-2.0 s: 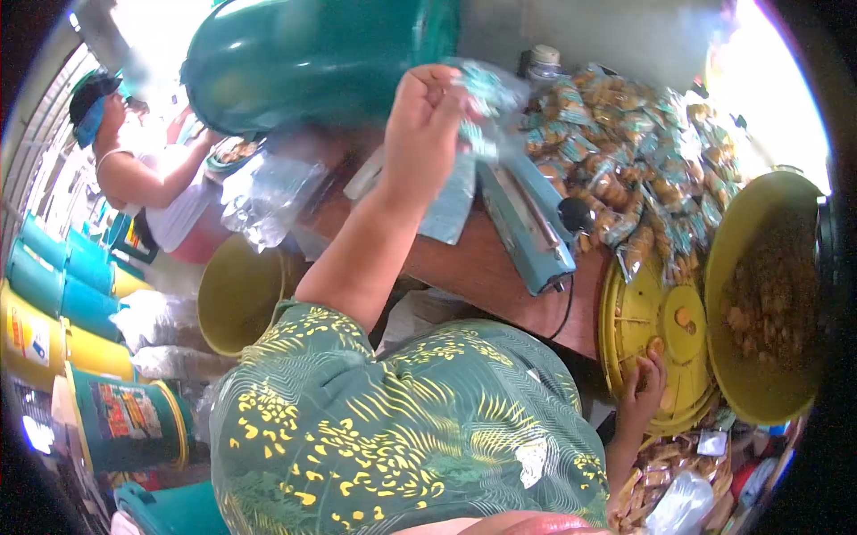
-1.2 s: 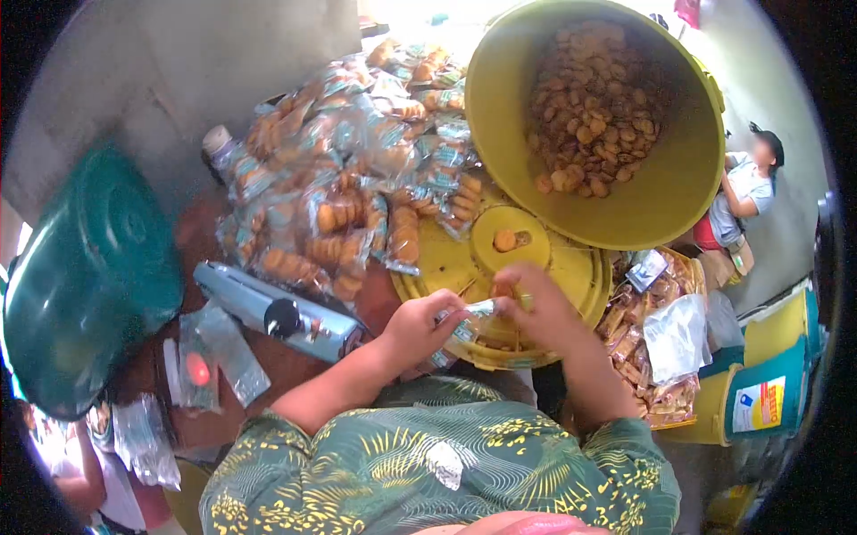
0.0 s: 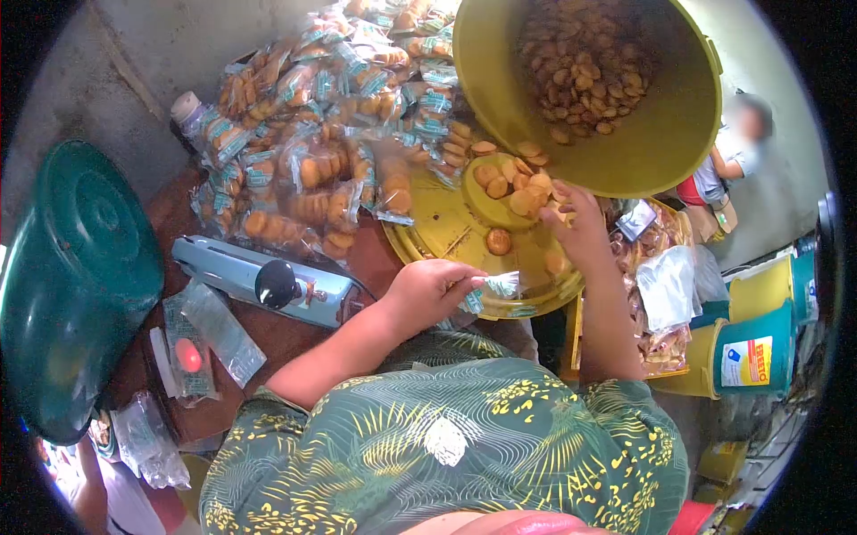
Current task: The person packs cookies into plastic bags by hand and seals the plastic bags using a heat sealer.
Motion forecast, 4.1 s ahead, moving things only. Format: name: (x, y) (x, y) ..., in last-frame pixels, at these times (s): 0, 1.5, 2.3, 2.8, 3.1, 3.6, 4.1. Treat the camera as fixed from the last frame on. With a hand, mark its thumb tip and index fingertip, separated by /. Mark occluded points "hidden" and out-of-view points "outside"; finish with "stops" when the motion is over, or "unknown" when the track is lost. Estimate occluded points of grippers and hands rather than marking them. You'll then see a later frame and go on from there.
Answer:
stack of round cookies: (529, 199) (529, 199) (524, 217) (529, 251) (530, 245) (511, 249) (493, 252)
left hand: (477, 285)/(479, 277) (476, 280)/(477, 271) (470, 272)/(473, 261) (473, 285)/(481, 265) (471, 278)/(477, 256) stops
right hand: (544, 214)/(554, 186) (533, 240)/(543, 205) (528, 245)/(535, 201) (537, 265)/(532, 237) (540, 243)/(536, 224) (523, 238)/(518, 227) (506, 242)/(503, 227)

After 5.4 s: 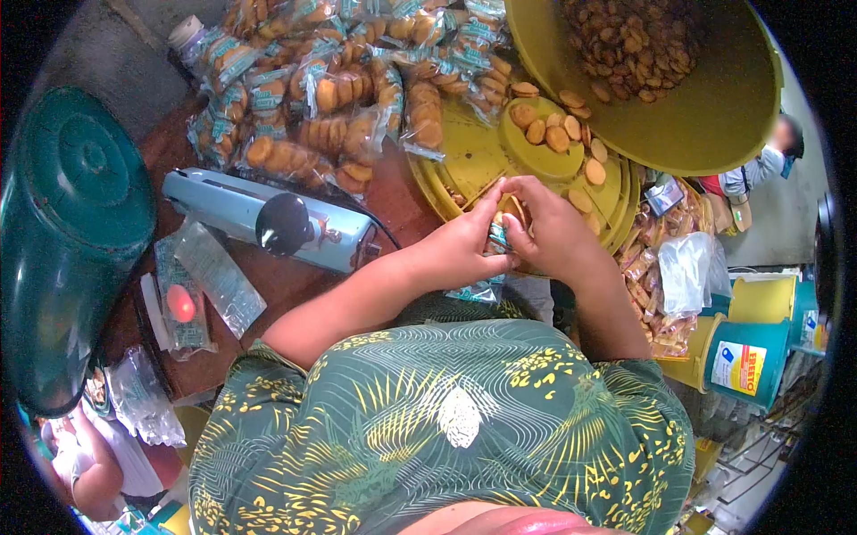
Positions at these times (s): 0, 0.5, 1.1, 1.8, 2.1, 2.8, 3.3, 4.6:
left hand: (510, 260)/(501, 178) (504, 254)/(511, 216) (507, 246)/(510, 201) (502, 256)/(491, 177) (496, 258)/(488, 176) (495, 256)/(486, 182) (499, 252)/(491, 170) (518, 255)/(520, 209)
right hand: (507, 221)/(508, 187) (506, 210)/(514, 184) (525, 201)/(516, 187) (493, 225)/(500, 173) (494, 222)/(497, 175) (493, 220)/(495, 174) (500, 216)/(499, 175) (517, 208)/(521, 205)

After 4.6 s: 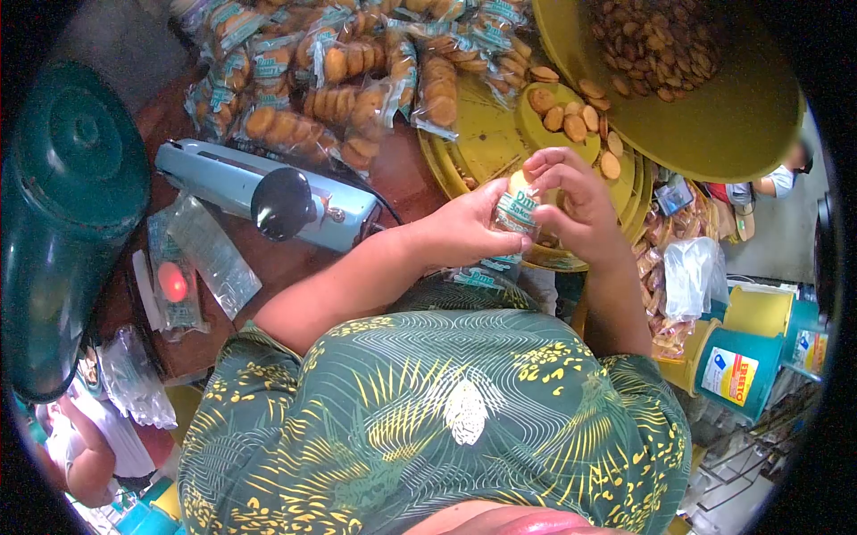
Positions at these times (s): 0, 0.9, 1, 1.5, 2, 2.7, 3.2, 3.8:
clear plastic bag with teal print: (512, 222) (523, 212) (526, 219) (527, 207) (527, 218) (518, 240) (300, 270) (263, 253)
stack of round cookies: (518, 199) (520, 216) (521, 226) (519, 219) (520, 223) (393, 265) (304, 294) (260, 277)
round golden cookie: (574, 128) (571, 152) (557, 174) hidden hidden hidden hidden hidden
round golden cookie: (553, 119) (553, 119) (553, 119) (558, 114) (556, 184) hidden hidden hidden
left hand: (532, 247)/(536, 198) (530, 256)/(535, 202) (528, 262)/(535, 208) (529, 254)/(537, 201) (529, 258)/(536, 204) (531, 266)/(548, 217) (301, 280)/(292, 236) (254, 261)/(257, 226)
right hand: (535, 198)/(539, 194) (575, 157)/(571, 142) (571, 181)/(557, 172) (552, 111)/(566, 101) (556, 187)/(551, 181) (542, 212)/(552, 149) (303, 214)/(283, 160) (300, 181)/(267, 159)

